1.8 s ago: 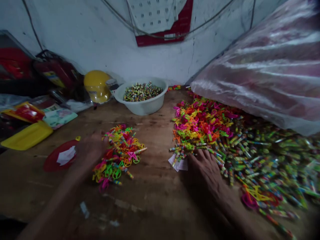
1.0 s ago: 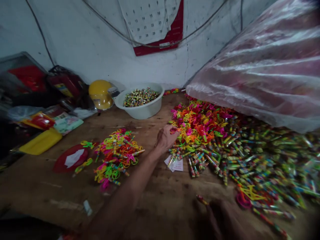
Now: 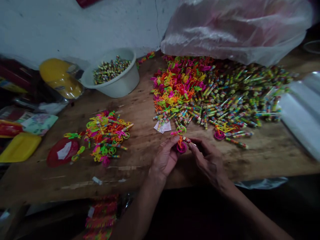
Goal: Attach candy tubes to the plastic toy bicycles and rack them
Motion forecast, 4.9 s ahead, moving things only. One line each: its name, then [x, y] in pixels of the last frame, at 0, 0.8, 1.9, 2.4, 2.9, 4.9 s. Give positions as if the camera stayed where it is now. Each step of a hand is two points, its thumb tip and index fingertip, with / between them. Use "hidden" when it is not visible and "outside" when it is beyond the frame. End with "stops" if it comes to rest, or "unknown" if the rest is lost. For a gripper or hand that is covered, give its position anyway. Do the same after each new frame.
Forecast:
white plastic basin of candy tubes: [111, 73] [111, 73] [111, 73] [111, 73] [111, 73] [119, 84]
orange toy bicycle with pink and green wheels: [180, 141] [187, 144] [188, 145] [190, 138] [143, 126] hidden
colorful candy tube: [189, 141] [193, 144] [192, 144] [197, 136] [151, 125] hidden
left hand: [181, 138]/[181, 137] [188, 142]/[189, 143] [190, 140]/[191, 145] [195, 134]/[194, 139] [142, 122]/[145, 122] [122, 95]/[122, 92]
right hand: [191, 146]/[187, 140] [197, 149]/[193, 145] unknown

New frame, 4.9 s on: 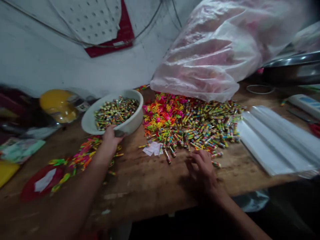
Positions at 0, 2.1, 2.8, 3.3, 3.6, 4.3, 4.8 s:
orange toy bicycle with pink and green wheels: hidden hidden [168, 162] [172, 165] [175, 168] [123, 163] [108, 166]
colorful candy tube: hidden [193, 161] [177, 160] [178, 166] [180, 169] [132, 165] [118, 166]
right hand: [187, 159]/[185, 158] [192, 172]/[190, 166] [178, 165]/[174, 161] [180, 171]/[179, 174] [183, 172]/[181, 176] [176, 170]/[175, 172] [178, 169]/[180, 173]

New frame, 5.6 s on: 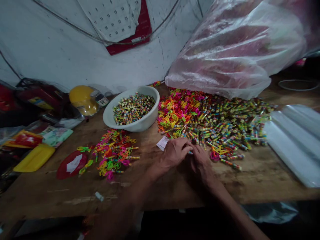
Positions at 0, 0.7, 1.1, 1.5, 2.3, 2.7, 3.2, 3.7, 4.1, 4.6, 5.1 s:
yellow toy bicycle: hidden [172, 122] [160, 116] [179, 117] [189, 152] [195, 159] [198, 167] [201, 172] [203, 177] [128, 151] [127, 147]
colorful candy tube: hidden [205, 153] [194, 147] [203, 151] [208, 150] [205, 156] [203, 167] [205, 172] [210, 172] [135, 152] [134, 148]
colorful candy tube: hidden [210, 158] [201, 149] [210, 154] [219, 151] [216, 156] [214, 164] [215, 168] [214, 168] stops
left hand: [193, 146]/[193, 145] [173, 123]/[171, 122] [162, 118]/[160, 117] [177, 119]/[174, 116] [191, 152]/[187, 144] [197, 162]/[193, 152] [201, 170]/[199, 160] [204, 175]/[201, 165] [206, 179]/[201, 168] [128, 149]/[128, 148] [119, 143]/[119, 140]
right hand: [192, 154]/[188, 145] [209, 162]/[207, 151] [197, 153]/[194, 150] [206, 156]/[202, 151] [212, 155]/[208, 155] [207, 161]/[201, 158] [208, 169]/[204, 171] [211, 174]/[211, 178] [212, 180]/[210, 182] [207, 170]/[203, 169] [207, 174]/[204, 172]

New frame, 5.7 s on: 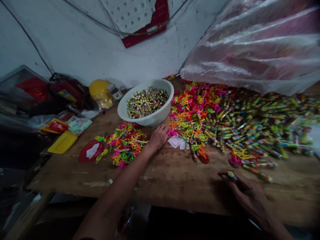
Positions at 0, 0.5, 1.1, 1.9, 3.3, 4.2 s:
pink and lime toy bicycle: [171, 132] [190, 158] [199, 169] [202, 178] hidden hidden
colorful candy tube: [232, 175] [201, 161] [215, 174] [211, 179] hidden hidden
left hand: [168, 134]/[171, 131] [193, 162]/[194, 164] [201, 173]/[204, 176] [202, 181]/[207, 185] unknown
right hand: [225, 180]/[220, 176] [207, 166]/[201, 162] [219, 178]/[212, 172] [216, 184]/[209, 178] [204, 176]/[196, 171] [203, 150]/[201, 150]

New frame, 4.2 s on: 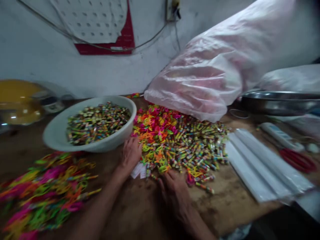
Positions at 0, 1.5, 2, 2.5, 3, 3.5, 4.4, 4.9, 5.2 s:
large pink plastic sack: [213, 70] [228, 47] [221, 57] [221, 64] stops
stack of clear plastic bags: [262, 165] [262, 165] [262, 165] [273, 164] [289, 164] [294, 167] [282, 171] [288, 168] [288, 168]
left hand: [142, 144]/[142, 138] [209, 83]/[218, 73] [223, 90]/[227, 80] [217, 112]/[220, 105] [250, 158]/[252, 152] [227, 160]/[233, 156] [222, 174]/[224, 161] [213, 171]/[212, 159] [214, 179]/[207, 162]
right hand: [167, 178]/[165, 178] [232, 88]/[231, 89] [227, 87]/[230, 87] [248, 154]/[253, 141] [248, 166]/[245, 156] [260, 166]/[256, 156] [249, 137]/[250, 136] [214, 142]/[213, 141] [209, 141]/[208, 142]

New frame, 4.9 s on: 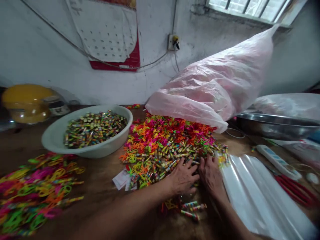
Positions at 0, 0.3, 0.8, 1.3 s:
left hand: [197, 190]/[197, 177] [197, 199]/[192, 179] [152, 147]/[156, 139] [142, 134]/[136, 125]
right hand: [201, 158]/[201, 158] [196, 158]/[196, 158] [154, 127]/[155, 128] unknown

